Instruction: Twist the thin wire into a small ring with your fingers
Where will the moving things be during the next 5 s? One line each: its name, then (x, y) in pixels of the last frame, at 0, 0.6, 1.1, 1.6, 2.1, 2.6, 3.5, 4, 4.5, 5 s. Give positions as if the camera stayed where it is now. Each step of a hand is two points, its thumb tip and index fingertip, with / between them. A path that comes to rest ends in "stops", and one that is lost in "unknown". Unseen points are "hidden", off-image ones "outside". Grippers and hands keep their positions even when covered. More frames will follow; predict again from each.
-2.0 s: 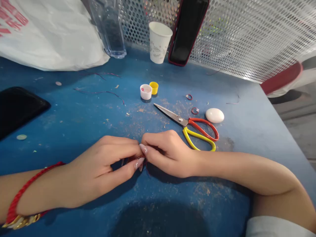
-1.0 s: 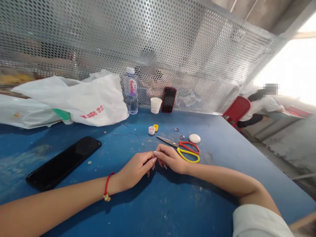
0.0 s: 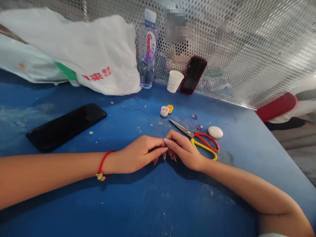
thin reddish-purple wire: (166, 149) (167, 153) (169, 155) (168, 151) (167, 152) (167, 153) (168, 150) (168, 149) (165, 152) (163, 153)
left hand: (167, 148)/(163, 158) (166, 154)/(163, 164) (165, 151)/(158, 164) (162, 152)/(162, 160) (165, 149)/(157, 160) (165, 150)/(158, 159) (165, 152)/(162, 157) (166, 151)/(165, 153) (163, 149)/(155, 160) (162, 149)/(152, 162)
right hand: (164, 138)/(168, 147) (164, 144)/(168, 151) (165, 144)/(169, 149) (167, 140)/(170, 150) (165, 142)/(169, 148) (165, 144)/(169, 148) (166, 141)/(168, 150) (166, 141)/(170, 150) (162, 145)/(167, 147) (162, 148)/(167, 153)

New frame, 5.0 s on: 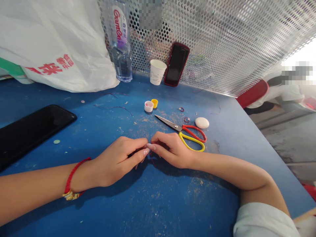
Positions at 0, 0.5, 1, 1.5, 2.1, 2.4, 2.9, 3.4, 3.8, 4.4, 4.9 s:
left hand: (148, 148)/(138, 163) (148, 150)/(140, 164) (148, 151)/(139, 165) (149, 149)/(141, 164) (148, 146)/(140, 161) (149, 147)/(141, 161) (149, 147)/(141, 162) (149, 147)/(141, 162) (149, 148)/(141, 162) (150, 151)/(146, 162) (152, 154)/(146, 162)

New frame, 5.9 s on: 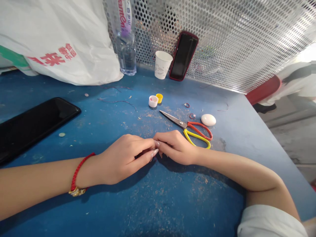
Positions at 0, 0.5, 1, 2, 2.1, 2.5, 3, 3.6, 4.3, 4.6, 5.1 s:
left hand: (155, 149)/(150, 159) (157, 149)/(149, 158) (156, 149)/(148, 159) (156, 150)/(146, 160) (156, 151)/(145, 161) (157, 150)/(146, 160) (156, 152)/(143, 162) stops

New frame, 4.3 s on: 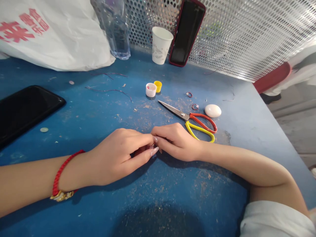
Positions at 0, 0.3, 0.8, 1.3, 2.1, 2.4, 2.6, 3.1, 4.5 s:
left hand: (155, 147)/(142, 157) (154, 148)/(139, 158) (155, 147)/(141, 157) (154, 149)/(140, 158) (153, 149)/(141, 159) (153, 149)/(140, 159) (153, 148)/(140, 158) (153, 146)/(145, 157) (154, 139)/(146, 152)
right hand: (152, 138)/(159, 147) (151, 138)/(159, 148) (151, 138)/(159, 147) (151, 138)/(159, 147) (152, 138)/(159, 147) (152, 138)/(159, 148) (152, 138)/(160, 147) (149, 138)/(155, 146) (156, 133)/(160, 140)

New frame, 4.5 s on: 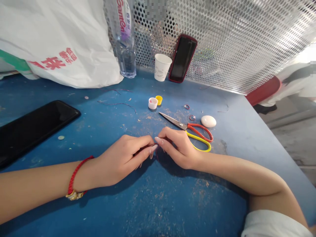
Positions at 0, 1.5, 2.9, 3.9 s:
thin reddish-purple wire: (156, 146) (154, 151) (157, 153) (157, 153)
right hand: (156, 141)/(160, 147) (152, 155)/(161, 158) (154, 146)/(160, 150) (151, 147)/(159, 151)

